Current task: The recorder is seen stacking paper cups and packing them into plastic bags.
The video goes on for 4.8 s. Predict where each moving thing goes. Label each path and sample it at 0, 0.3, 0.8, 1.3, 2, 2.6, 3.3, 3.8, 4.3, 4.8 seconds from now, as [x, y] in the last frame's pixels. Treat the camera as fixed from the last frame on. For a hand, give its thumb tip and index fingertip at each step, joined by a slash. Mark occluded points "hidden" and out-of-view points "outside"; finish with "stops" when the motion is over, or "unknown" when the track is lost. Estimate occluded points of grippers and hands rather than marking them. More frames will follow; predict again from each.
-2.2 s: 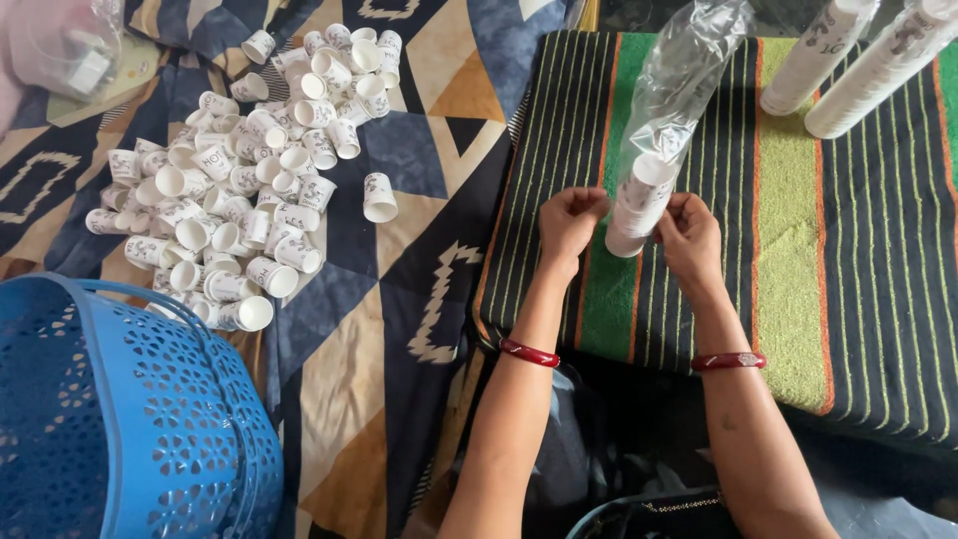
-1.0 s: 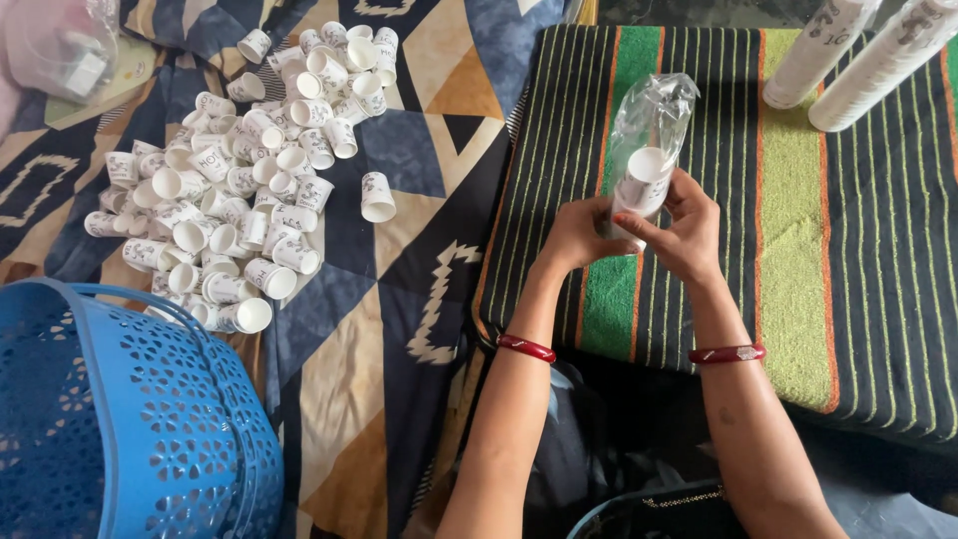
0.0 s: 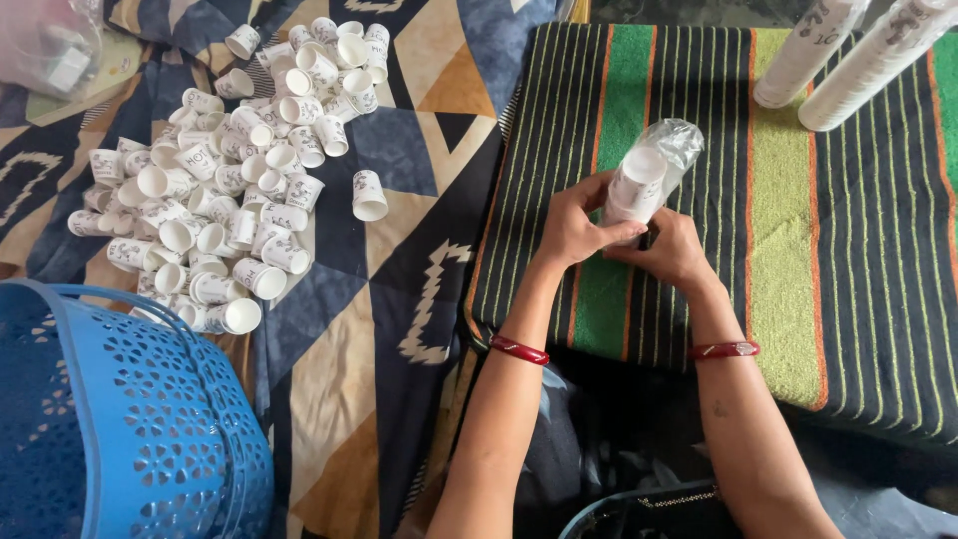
tall stack of white paper cups: [633, 192] [629, 198] [635, 193] [632, 197] [634, 197] [635, 198] [586, 170] [632, 187] [682, 197] [643, 254]
clear plastic sleeve bag: [653, 168] [647, 173] [641, 170] [640, 180] [640, 187] [640, 192] [586, 170] [632, 187] [682, 197] [643, 254]
left hand: [641, 228]/[626, 174] [635, 239]/[624, 186] [631, 257]/[625, 217] [647, 223]/[632, 140] [644, 233]/[633, 179] [635, 247]/[628, 201] [598, 181]/[603, 186] [632, 224]/[610, 148] [698, 238]/[704, 200] [670, 206]/[676, 196]
right hand: [610, 255]/[626, 211] [637, 245]/[655, 159] [603, 214]/[633, 167] [606, 236]/[625, 188] [623, 219]/[649, 153] [609, 233]/[628, 187] [642, 210]/[643, 184] [686, 169]/[694, 158] [731, 172]/[742, 161] [697, 194]/[708, 189]

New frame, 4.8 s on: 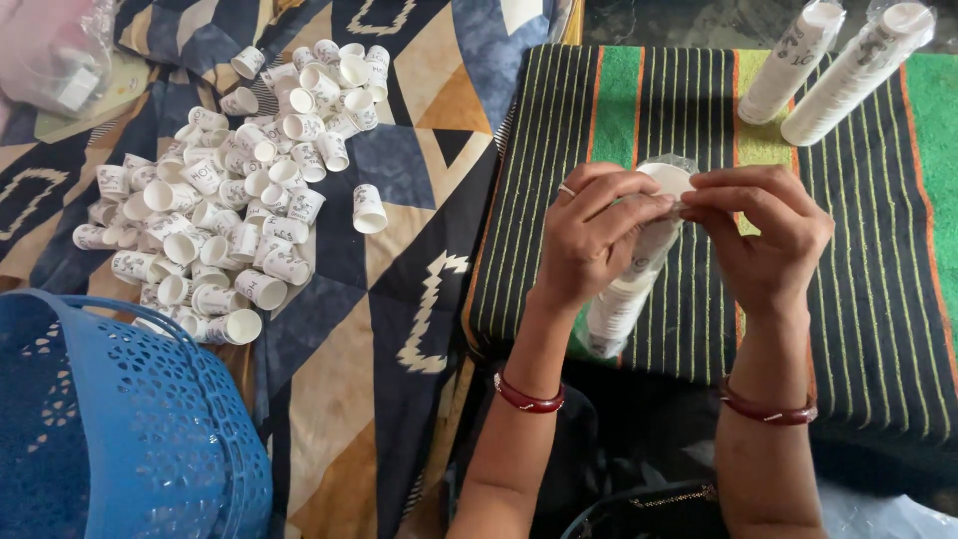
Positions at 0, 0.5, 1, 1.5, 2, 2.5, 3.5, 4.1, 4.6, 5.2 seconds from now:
tall stack of white paper cups: [636, 258] [671, 243] [652, 236] [646, 248] [641, 251] [643, 254] [710, 195] [698, 202] [678, 223] [651, 234]
clear plastic sleeve bag: [636, 258] [671, 243] [652, 236] [646, 245] [641, 246] [643, 251] [732, 186] [714, 193] [687, 212] [659, 213]
left hand: [661, 211]/[666, 201] [667, 209]/[666, 193] [671, 226]/[656, 179] [659, 219]/[655, 206] [652, 211]/[652, 202] [654, 212]/[648, 180] [671, 253]/[670, 193] [687, 257]/[682, 193] [693, 256]/[679, 184] [658, 213]/[651, 182]
right hand: [687, 199]/[697, 194] [699, 181]/[703, 190] [693, 185]/[695, 193] [665, 211]/[693, 168] [666, 218]/[676, 185] [687, 201]/[695, 188] [794, 188]/[825, 130] [733, 183]/[751, 139] [719, 186]/[742, 181] [674, 206]/[692, 166]

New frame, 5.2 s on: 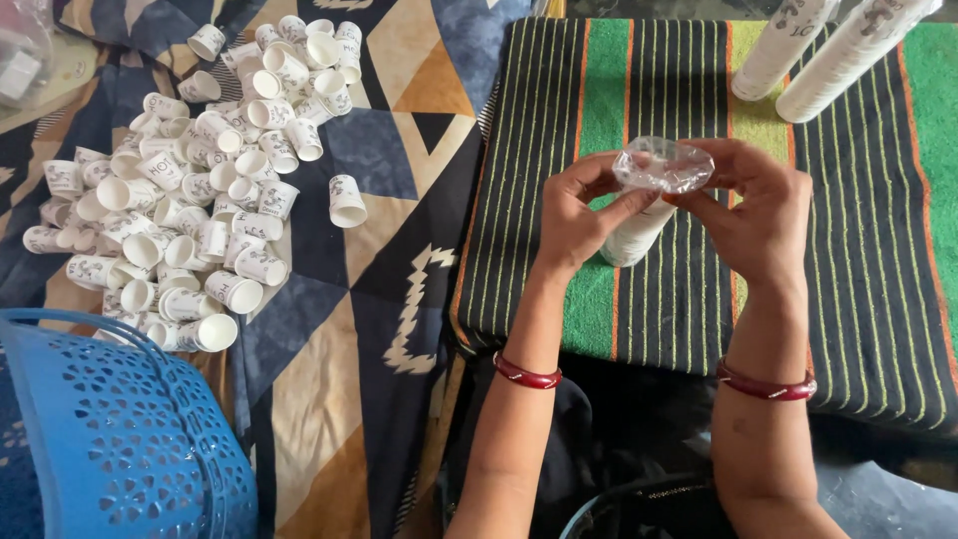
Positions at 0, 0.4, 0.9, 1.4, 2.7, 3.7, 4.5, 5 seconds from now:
clear plastic sleeve bag: [650, 198] [651, 195] [649, 199] [643, 202] [636, 213] stops
left hand: [648, 198]/[641, 165] [631, 185]/[619, 142] [634, 184]/[621, 139] [626, 181]/[631, 149] [628, 237]/[635, 193] [635, 242]/[631, 212] [645, 234]/[636, 208] [652, 233]/[627, 198]
right hand: [665, 190]/[685, 147] [665, 184]/[688, 159] [668, 178]/[698, 155] [657, 206]/[698, 149] [640, 238]/[665, 195] [645, 257]/[648, 216] [639, 261]/[641, 209] [635, 246]/[652, 206]

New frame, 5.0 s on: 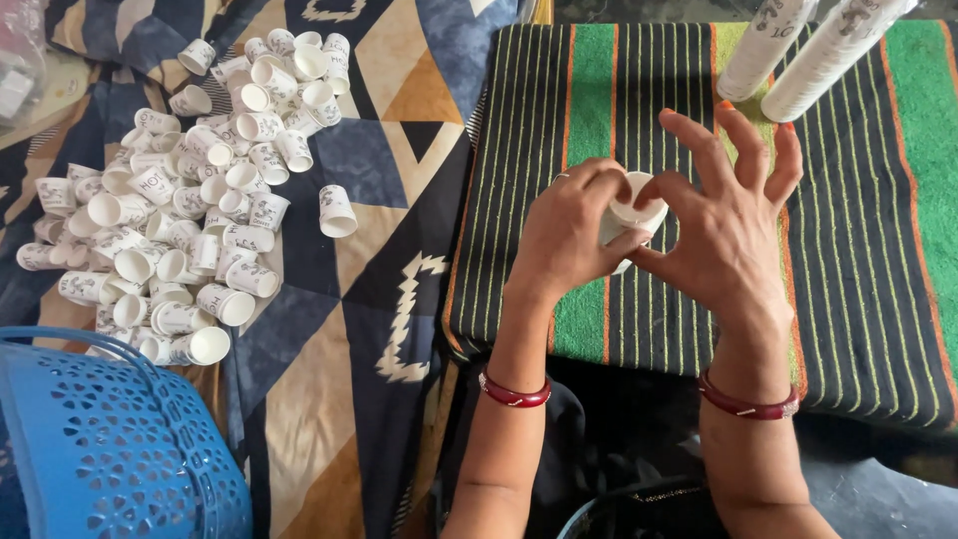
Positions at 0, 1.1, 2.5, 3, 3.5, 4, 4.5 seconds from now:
tall stack of white paper cups: [632, 217] [613, 200] outside outside outside [913, 53] [900, 95]
clear plastic sleeve bag: [632, 217] [613, 200] outside outside outside [913, 53] [900, 95]
left hand: [648, 236]/[622, 202] [611, 184]/[578, 155] [650, 195]/[666, 204] [641, 200]/[657, 208] [647, 203]/[662, 210] stops
right hand: [631, 249]/[648, 209] [631, 269]/[662, 135] [800, 148]/[897, 114] [834, 118]/[905, 93] [833, 112]/[910, 88] [830, 121]/[896, 98] [830, 136]/[947, 110]

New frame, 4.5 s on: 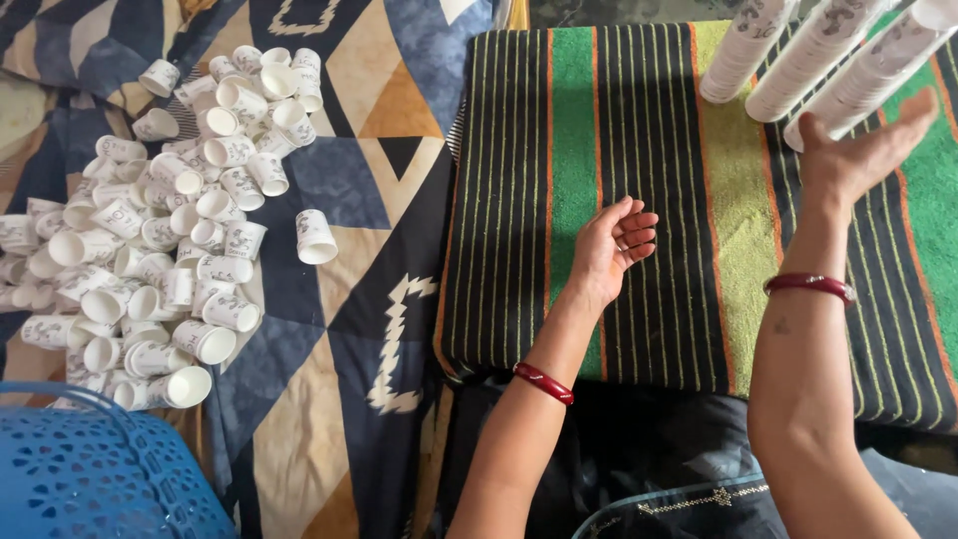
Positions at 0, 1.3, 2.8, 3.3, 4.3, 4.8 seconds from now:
white printed paper cup: [244, 240] [244, 240] [244, 240] [554, 193] [594, 217] [598, 218]
white printed paper cup: [314, 237] [314, 237] [314, 237] [314, 237] [320, 230] [281, 228]
left hand: [627, 199]/[641, 203] [373, 189]/[372, 194] [264, 178]/[242, 189] [564, 204]/[544, 176] [335, 226]/[315, 254] [274, 234]/[277, 245]
right hand: [810, 119]/[929, 89] [615, 232]/[629, 220] [596, 231]/[614, 220] [594, 209]/[610, 200] [586, 225]/[606, 200] [588, 227]/[610, 202]

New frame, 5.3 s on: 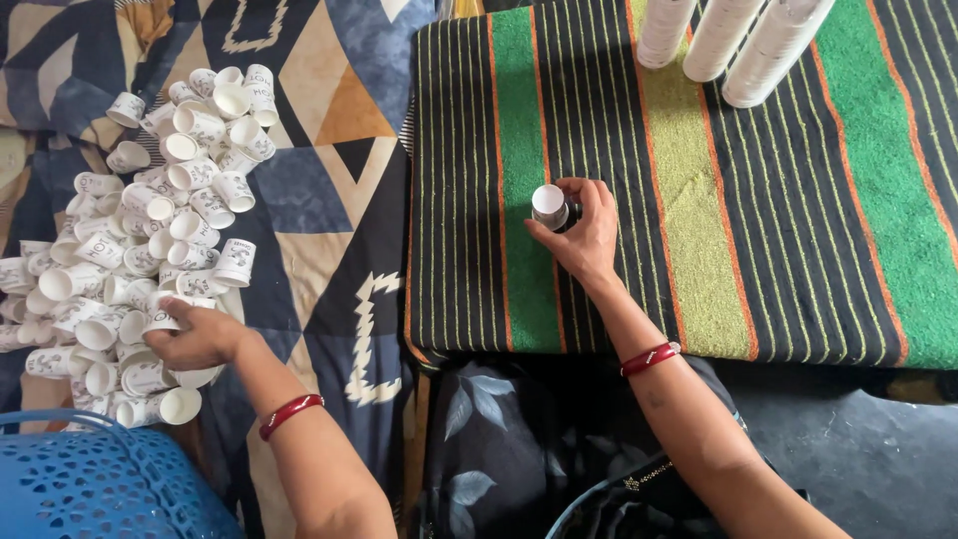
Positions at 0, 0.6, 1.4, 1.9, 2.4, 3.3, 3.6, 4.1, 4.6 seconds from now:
white printed paper cup: [549, 207] [543, 208] [545, 217] stops
white printed paper cup: [235, 262] [235, 262] [235, 262] [235, 262] [235, 262] [225, 267] [229, 270] [231, 271] [251, 220]
white printed paper cup: [177, 310] [444, 191] [530, 189] [543, 192] [548, 206] stops
left hand: [161, 298]/[168, 319] [447, 185]/[425, 186] [537, 198]/[513, 177] [555, 209]/[528, 180] [556, 225]/[538, 193] [233, 265]/[237, 272] [235, 275]/[246, 274] [231, 269]/[218, 301] [274, 200]/[207, 214]
right hand: [533, 222]/[560, 189] [532, 229]/[567, 182] [538, 237]/[563, 187] [539, 236]/[562, 188] [543, 236]/[562, 190] [537, 246]/[560, 196] stops

